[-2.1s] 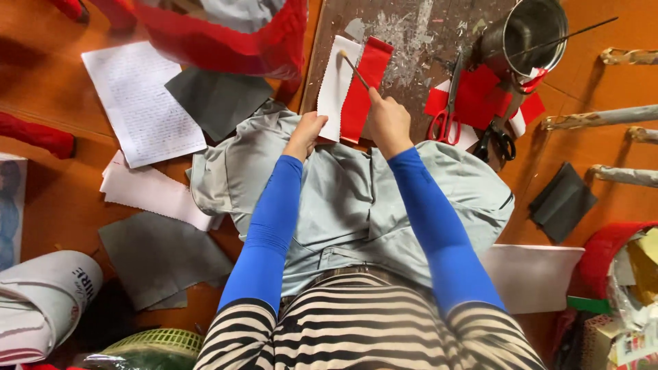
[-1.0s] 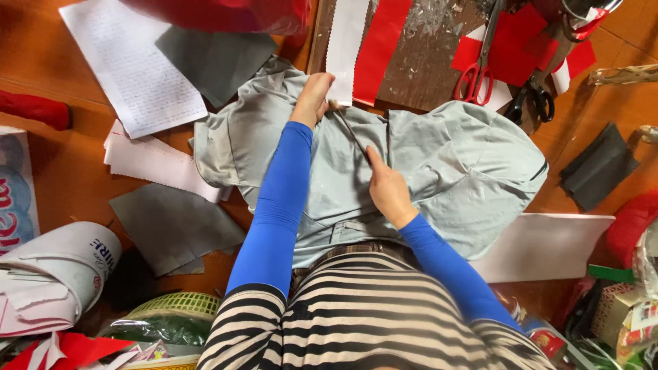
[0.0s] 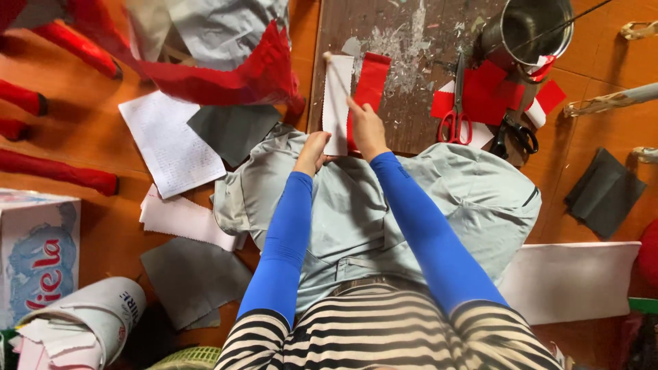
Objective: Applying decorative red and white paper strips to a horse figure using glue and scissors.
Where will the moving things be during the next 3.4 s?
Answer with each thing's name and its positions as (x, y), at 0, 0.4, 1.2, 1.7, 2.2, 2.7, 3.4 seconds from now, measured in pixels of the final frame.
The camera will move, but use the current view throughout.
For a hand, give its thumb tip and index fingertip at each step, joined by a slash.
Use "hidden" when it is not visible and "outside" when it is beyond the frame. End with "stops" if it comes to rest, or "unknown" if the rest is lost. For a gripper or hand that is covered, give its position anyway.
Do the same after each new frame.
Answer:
thin glue brush: (339, 79) (503, 46) (551, 20) stops
red and white paper strip: (337, 105) (324, 112) (334, 123) (339, 143) (307, 197) (235, 196) (149, 87)
left hand: (329, 132)/(331, 134) (317, 139)/(325, 138) (317, 143)/(325, 141) (316, 173)/(324, 159) (266, 225)/(260, 219) (121, 197)/(141, 197) (5, 61)/(51, 98)
right hand: (359, 116)/(351, 96) (483, 63)/(476, 64) (341, 173)/(339, 169) (339, 175)/(344, 169) (354, 182)/(344, 171) (321, 151)/(312, 147) (262, 84)/(255, 92)

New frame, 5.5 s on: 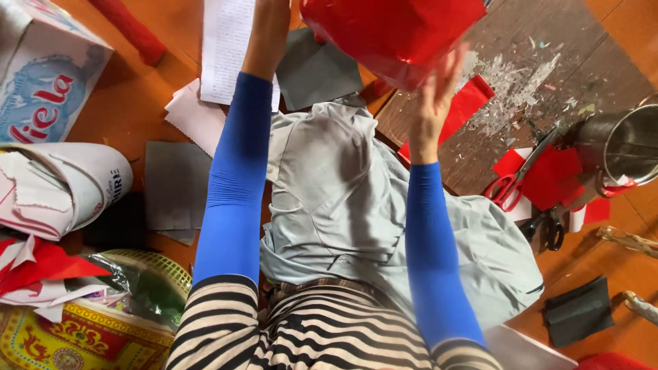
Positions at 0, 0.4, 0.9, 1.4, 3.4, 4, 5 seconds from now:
thin glue brush: hidden hidden hidden hidden outside outside (457, 109)
red and white paper strip: (455, 113) (455, 113) (455, 113) (455, 113) (449, 127) (446, 131) (422, 114)
right hand: (428, 79)/(463, 49) (366, 114)/(375, 100) (376, 112)/(379, 102) (375, 108)/(393, 88) outside outside (453, 146)/(452, 126)

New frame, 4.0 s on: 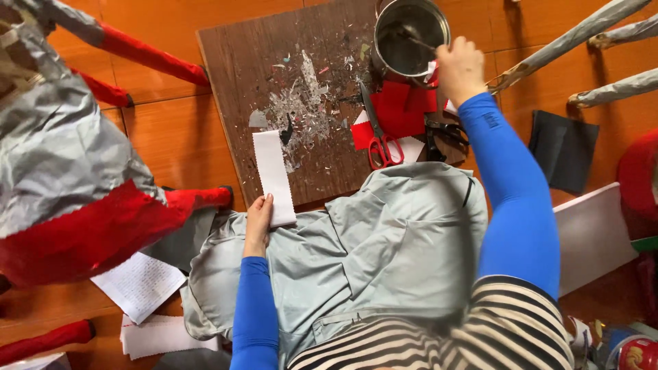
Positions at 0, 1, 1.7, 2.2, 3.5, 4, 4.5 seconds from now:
thin glue brush: (424, 44) (228, 190) (257, 257) (236, 193) (373, 90) (356, 91) (356, 91)
red and white paper strip: (273, 178) (239, 197) (246, 191) (237, 186) (250, 195) (230, 213) (214, 250)
left hand: (269, 194)/(276, 199) (276, 205)/(270, 195) (269, 198)/(275, 194) (263, 198)/(272, 192) (265, 200)/(273, 198) (258, 197)/(265, 195) (250, 220)/(246, 214)
right hand: (442, 63)/(442, 56) (284, 183)/(270, 173) (316, 258)/(311, 249) (294, 198)/(280, 186) (406, 78)/(385, 75) (268, 225)/(262, 223) (261, 219)/(250, 195)

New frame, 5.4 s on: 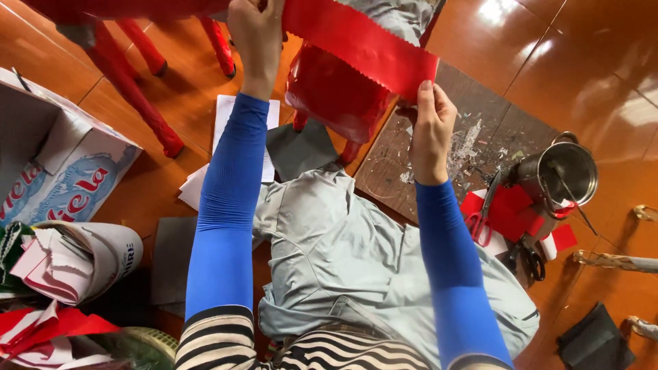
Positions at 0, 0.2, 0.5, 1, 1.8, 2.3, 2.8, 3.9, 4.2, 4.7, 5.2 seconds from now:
red and white paper strip: (360, 43) (363, 43) (366, 45) (351, 46) (353, 54) (373, 106) hidden hidden hidden hidden hidden
folded red and white paper strip: hidden hidden hidden hidden hidden hidden hidden (184, 179) (238, 183) (411, 242) (359, 212)
left hand: outside/(271, 14) outside/(279, 21) (302, 4)/(296, 24) (298, 9)/(299, 31) (289, 37)/(308, 22) unknown
right hand: (428, 83)/(407, 86) (427, 82)/(406, 90) (417, 84)/(403, 89) (394, 85)/(398, 73) (385, 104)/(406, 72) (418, 110)/(417, 86) (391, 207)/(384, 201) (382, 228)/(379, 219) (378, 240)/(375, 225) (415, 240)/(406, 218) (403, 235)/(401, 222)

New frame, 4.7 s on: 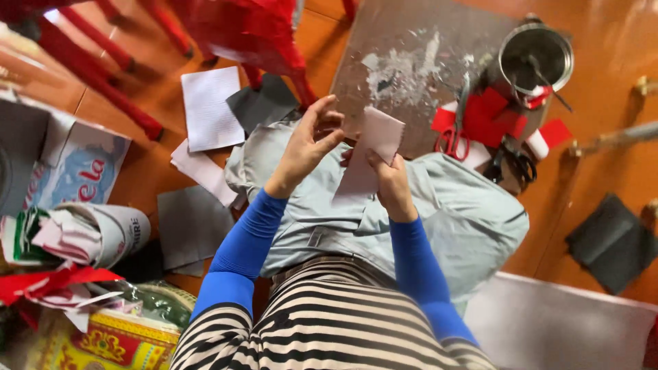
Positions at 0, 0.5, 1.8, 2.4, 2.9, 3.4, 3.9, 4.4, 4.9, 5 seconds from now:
folded red and white paper strip: (370, 154) (312, 135) (320, 147) (338, 169) (351, 158) (334, 161) (322, 160) (320, 162) stops
red-handled scissors: (456, 125) (456, 125) (378, 190) (379, 191) (408, 160) (329, 222) (381, 205) stops
left hand: (341, 133)/(333, 99) (299, 96)/(320, 91) (319, 138)/(320, 110) (330, 167)/(345, 143) (334, 160)/(337, 144) (335, 140)/(349, 139) (318, 146)/(336, 145) (317, 150)/(335, 151) (316, 152)/(331, 152) (319, 158)/(334, 156)
right hand: (371, 149)/(362, 133) (389, 168)/(386, 156) (392, 220)/(367, 200) (386, 205)/(367, 210) (381, 166)/(396, 157) (341, 235)/(329, 221) (398, 234)/(368, 214) (404, 229)/(370, 213) (409, 229)/(371, 221) (409, 227)/(370, 220)

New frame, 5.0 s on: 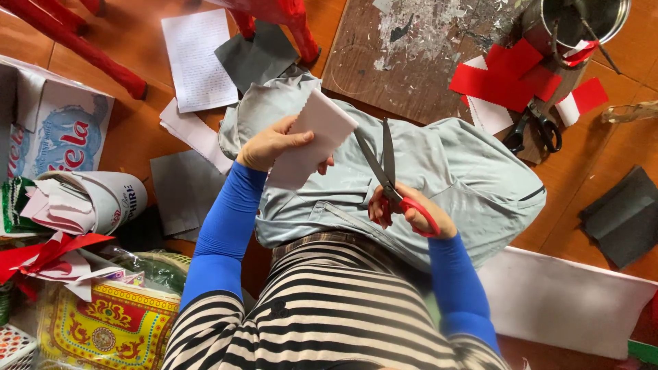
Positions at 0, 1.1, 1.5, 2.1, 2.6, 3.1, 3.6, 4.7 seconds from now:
thin glue brush: (555, 38) (555, 38) (555, 38) (555, 38) (555, 38) (555, 38) (555, 38) (591, 1)
folded red and white paper strip: (311, 141) (355, 113) (418, 79) (414, 71) (413, 71) (416, 69) (415, 72) (430, 83)
red-handled scissors: (391, 191) (521, 55) stops
left hand: (312, 136)/(330, 129) (367, 86)/(379, 96) (395, 103)/(401, 93) (393, 95)/(397, 79) (392, 95)/(394, 75) (395, 93)/(394, 78) (392, 95)/(393, 80) (402, 97)/(409, 82)
right hand: (416, 217)/(373, 200) (445, 93)/(455, 88) (446, 53)/(448, 47) (502, 43)/(500, 6) (501, 44)/(494, 14) (451, 74)/(434, 53) (482, 62)/(479, 35) (580, 27)/(588, 24)

